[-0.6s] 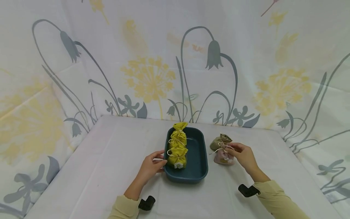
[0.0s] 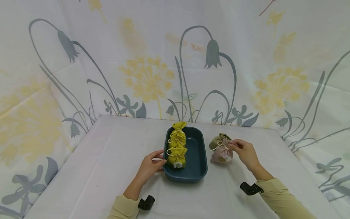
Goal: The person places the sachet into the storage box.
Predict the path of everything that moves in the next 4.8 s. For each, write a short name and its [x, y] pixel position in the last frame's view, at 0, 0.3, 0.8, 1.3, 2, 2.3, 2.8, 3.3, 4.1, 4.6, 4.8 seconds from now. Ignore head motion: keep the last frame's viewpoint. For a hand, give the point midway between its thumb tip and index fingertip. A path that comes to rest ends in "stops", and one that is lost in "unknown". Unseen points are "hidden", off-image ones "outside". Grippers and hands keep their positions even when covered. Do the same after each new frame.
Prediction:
pink sachet: [223, 154] [221, 149] [216, 143] [208, 139] [196, 134] [193, 134] [193, 139] stops
right hand: [229, 143] [229, 138] [222, 133] [214, 128] [199, 123] [197, 124] [197, 130] [196, 132] [205, 132] [212, 134] [216, 135]

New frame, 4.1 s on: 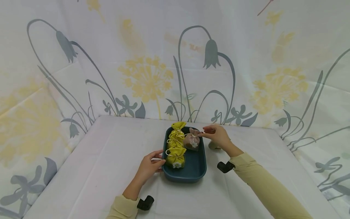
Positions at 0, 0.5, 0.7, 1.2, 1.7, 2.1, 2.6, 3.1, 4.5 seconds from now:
right hand: [204, 132] [211, 134] [215, 135] [222, 137] [226, 135] [224, 135] [222, 136] [222, 137] [215, 131]

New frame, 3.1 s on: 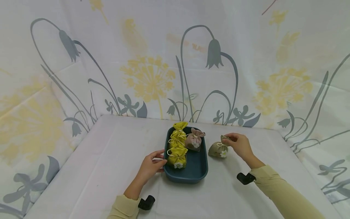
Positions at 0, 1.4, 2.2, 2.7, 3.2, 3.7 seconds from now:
gray-green sachet: [219, 150] [211, 143] [197, 145] [195, 149] [193, 154] [194, 154]
right hand: [224, 138] [217, 131] [199, 134] [198, 139] [195, 142] [202, 140]

